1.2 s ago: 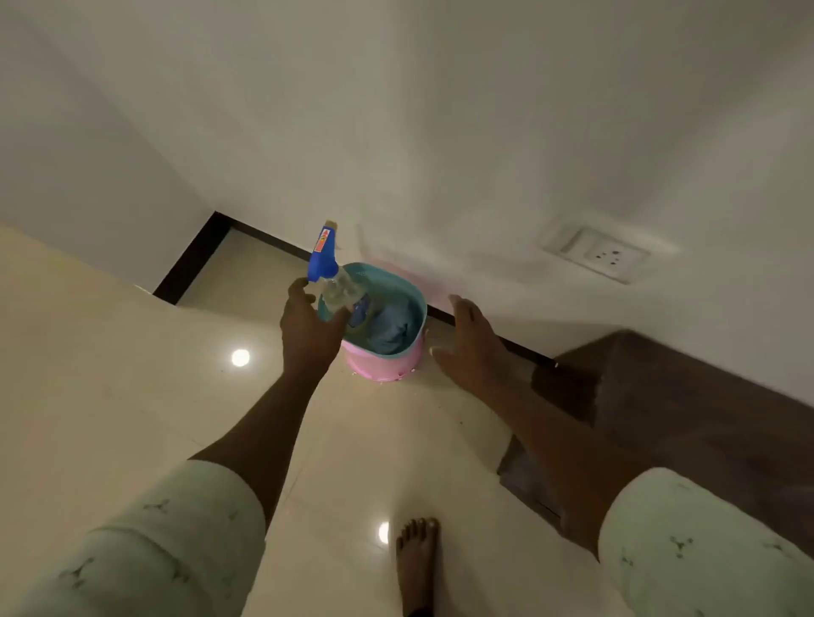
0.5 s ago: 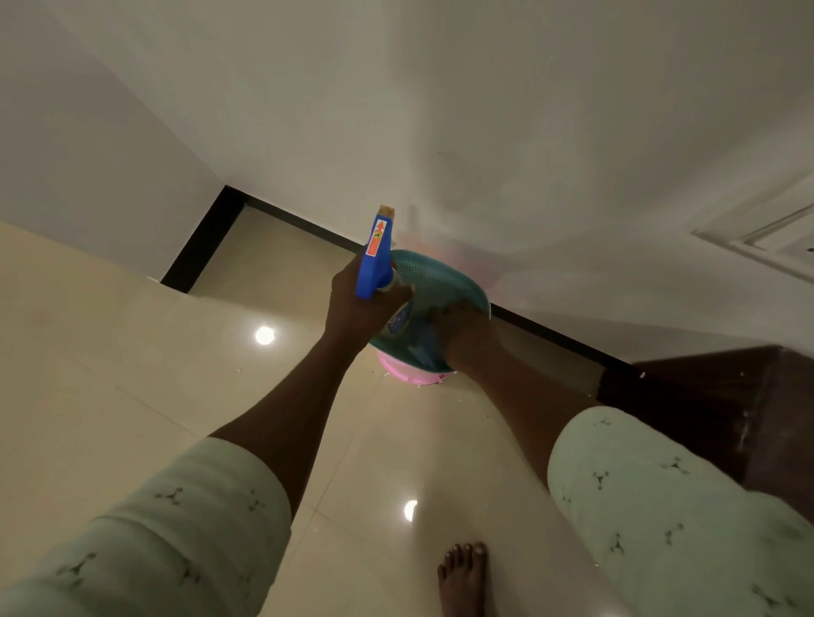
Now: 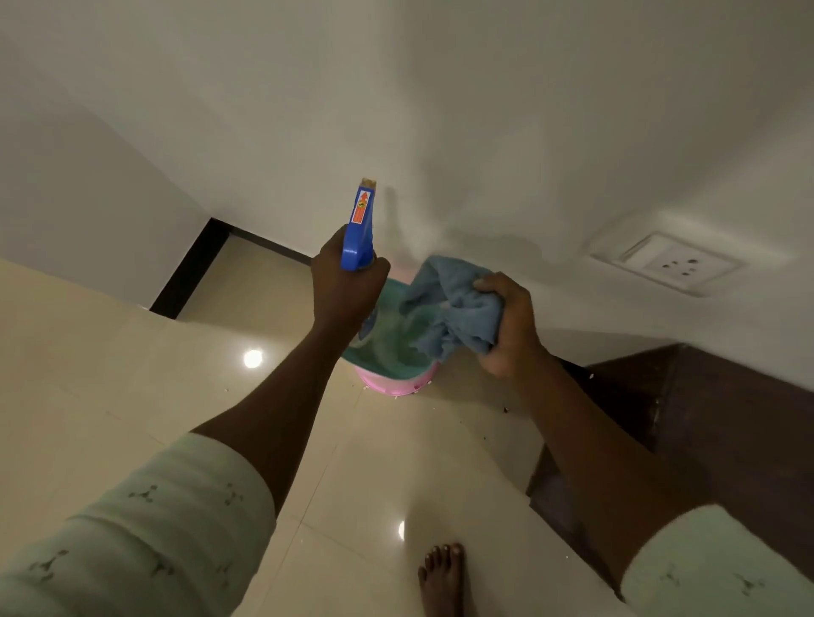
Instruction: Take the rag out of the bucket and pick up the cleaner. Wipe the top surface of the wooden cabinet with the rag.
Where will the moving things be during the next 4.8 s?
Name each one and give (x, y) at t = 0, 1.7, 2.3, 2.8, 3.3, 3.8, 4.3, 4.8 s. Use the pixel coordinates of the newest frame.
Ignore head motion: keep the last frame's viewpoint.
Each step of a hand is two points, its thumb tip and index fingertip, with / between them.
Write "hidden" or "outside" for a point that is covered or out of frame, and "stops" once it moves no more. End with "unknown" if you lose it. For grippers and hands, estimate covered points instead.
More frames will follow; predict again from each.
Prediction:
clear spray bottle with blue nozzle: (362, 293) hidden outside (587, 569) (612, 553) (631, 533) (621, 504) (626, 498)
light blue rag: (454, 308) hidden outside (753, 505) (743, 459) (745, 433) (725, 389) (752, 384)

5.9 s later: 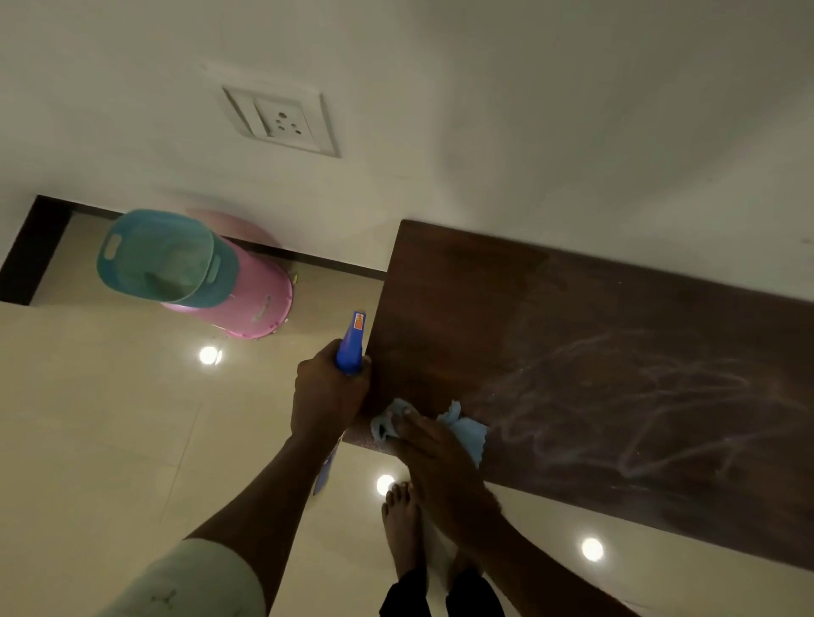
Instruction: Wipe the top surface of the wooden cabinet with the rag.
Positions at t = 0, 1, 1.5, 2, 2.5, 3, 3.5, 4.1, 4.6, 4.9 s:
clear spray bottle with blue nozzle: (336, 413) (415, 384) (480, 413) (426, 537) (418, 463) (412, 460) (420, 448) (413, 407) (419, 388) (403, 382)
light blue rag: (432, 429) (664, 281) (719, 288) (687, 298) (527, 432) (497, 441) (567, 338) (615, 289) (583, 279) (487, 294)
left hand: (368, 356)/(358, 355) (481, 313)/(468, 292) (560, 349)/(543, 332) (503, 474)/(482, 439) (477, 383)/(463, 371) (476, 369)/(450, 364) (485, 363)/(457, 353) (473, 322)/(443, 319) (480, 309)/(455, 306) (461, 305)/(444, 303)
right hand: (401, 443)/(390, 437) (653, 295)/(658, 273) (712, 301)/(721, 279) (678, 313)/(686, 286) (512, 461)/(487, 425) (469, 481)/(439, 446) (540, 346)/(542, 308) (599, 290)/(610, 272) (567, 277)/(577, 257) (464, 312)/(466, 278)

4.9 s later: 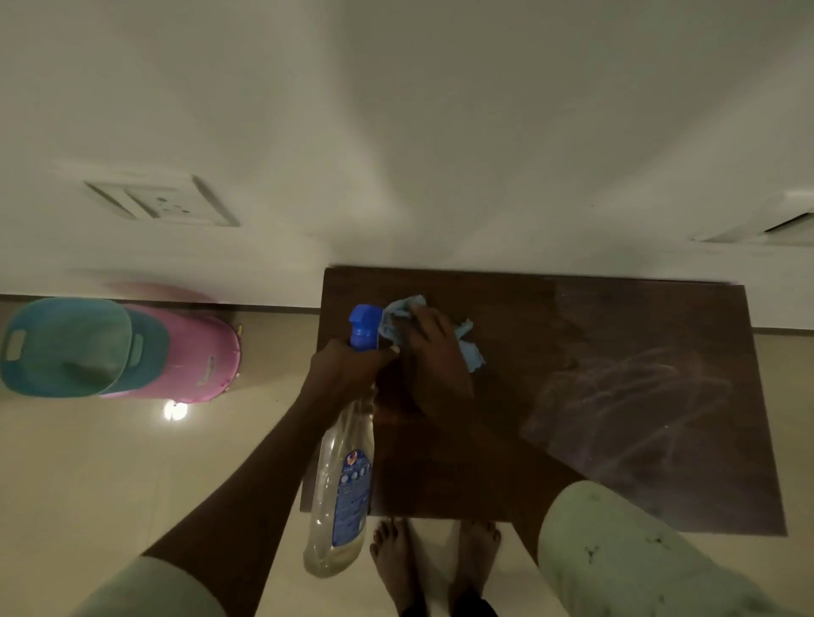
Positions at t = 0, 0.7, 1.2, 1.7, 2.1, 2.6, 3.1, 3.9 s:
clear spray bottle with blue nozzle: (348, 445) (338, 512) (477, 476) (557, 496) outside (493, 591) (491, 596) (493, 519)
light blue rag: (422, 331) (498, 460) (718, 322) (778, 332) (732, 354) (629, 490) (621, 478) (569, 470)
left hand: (394, 353)/(379, 352) (395, 412)/(374, 411) (552, 382)/(516, 371) (626, 402)/(595, 386) (607, 550)/(580, 520) (558, 490)/(527, 471) (536, 494)/(514, 484) (532, 420)/(508, 419)
right hand: (404, 353)/(399, 319) (470, 485)/(471, 450) (712, 333)/(721, 315) (771, 342)/(781, 326) (727, 367)/(740, 347) (602, 506)/(619, 474) (606, 492)/(596, 465) (568, 512)/(535, 484)

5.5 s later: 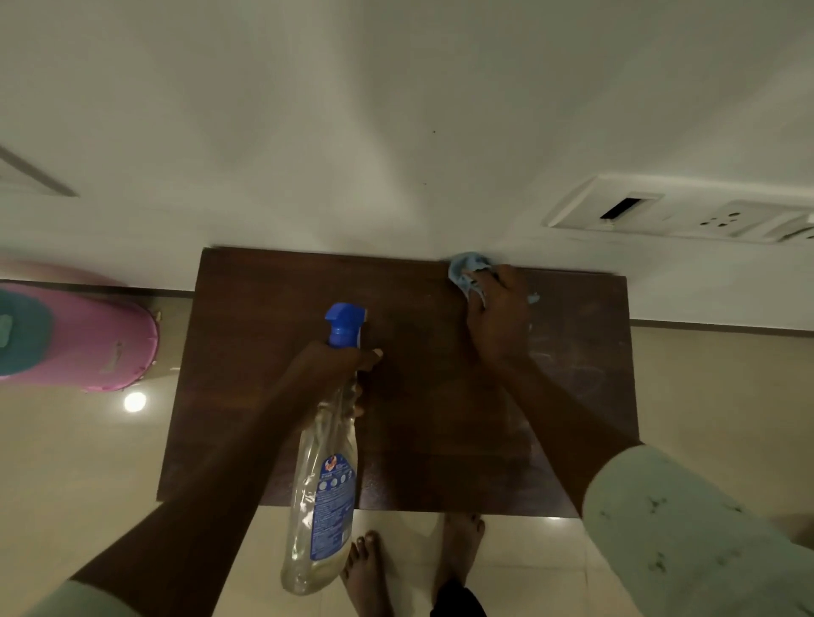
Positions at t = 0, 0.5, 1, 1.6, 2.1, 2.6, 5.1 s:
clear spray bottle with blue nozzle: (328, 452) (300, 456) (305, 492) (333, 497) (368, 464) (502, 448) (458, 478)
light blue rag: (478, 277) (427, 278) (435, 310) (463, 312) (493, 292) (689, 314) (535, 322)
left hand: (387, 355)/(365, 363) (346, 358)/(332, 356) (356, 394)/(342, 386) (386, 399)/(371, 391) (425, 371)/(407, 360) (570, 365)/(548, 364) (519, 392)/(495, 385)
right hand: (479, 291)/(473, 268) (431, 279)/(420, 262) (457, 317)/(449, 309) (455, 319)/(450, 295) (496, 298)/(483, 286) (686, 326)/(693, 303) (525, 338)/(517, 317)

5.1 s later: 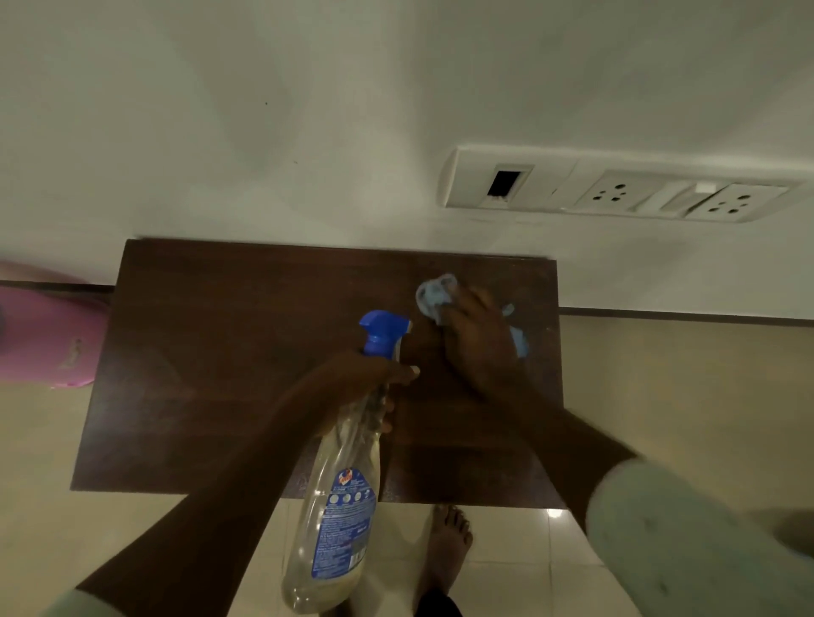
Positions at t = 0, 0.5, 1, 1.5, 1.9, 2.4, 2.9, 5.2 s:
clear spray bottle with blue nozzle: (351, 464) (341, 459) (369, 456) (446, 425) (384, 545) (383, 525) (390, 488) (113, 539)
light blue rag: (460, 309) (440, 278) (533, 255) (613, 279) (581, 297) (468, 463) (492, 406) (277, 417)
left hand: (418, 377)/(403, 371) (404, 372)/(393, 367) (440, 369)/(428, 357) (538, 352)/(515, 357) (492, 491)/(475, 461) (484, 452)/(458, 431) (480, 419)/(461, 408) (179, 454)/(207, 434)
right hand: (451, 326)/(442, 304) (438, 301)/(425, 274) (534, 273)/(533, 245) (614, 278)/(617, 260) (582, 304)/(586, 282) (449, 498)/(462, 454) (446, 411)/(456, 370) (255, 425)/(248, 392)

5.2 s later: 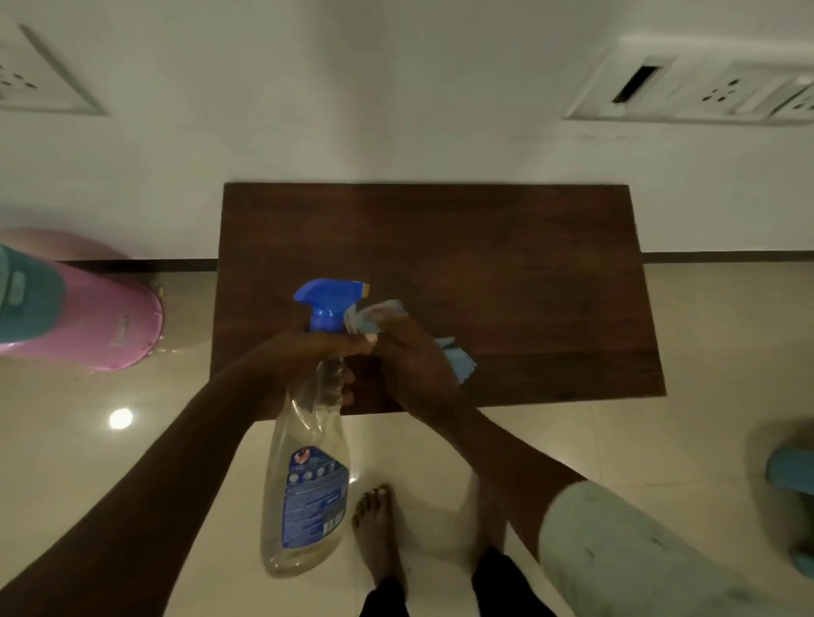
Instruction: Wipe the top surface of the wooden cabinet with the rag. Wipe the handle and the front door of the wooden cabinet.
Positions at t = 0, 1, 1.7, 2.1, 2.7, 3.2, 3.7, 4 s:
clear spray bottle with blue nozzle: (314, 433) (377, 589) (383, 504) (373, 501) (361, 503) (358, 497) (358, 503) (373, 502)
light blue rag: (407, 337) (510, 493) (447, 456) (427, 426) (417, 413) (415, 422) (421, 435) (436, 440)
left hand: (374, 345)/(368, 343) (425, 524)/(413, 517) (416, 467)/(409, 468) (398, 461)/(391, 468) (385, 459)/(379, 469) (383, 452)/(376, 461) (393, 461)/(387, 466) (413, 461)/(407, 466)
right hand: (387, 346)/(376, 317) (518, 481)/(540, 467) (456, 449)/(463, 443) (405, 432)/(434, 415) (401, 414)/(416, 405) (395, 426)/(407, 410) (428, 432)/(437, 414) (445, 438)/(465, 424)

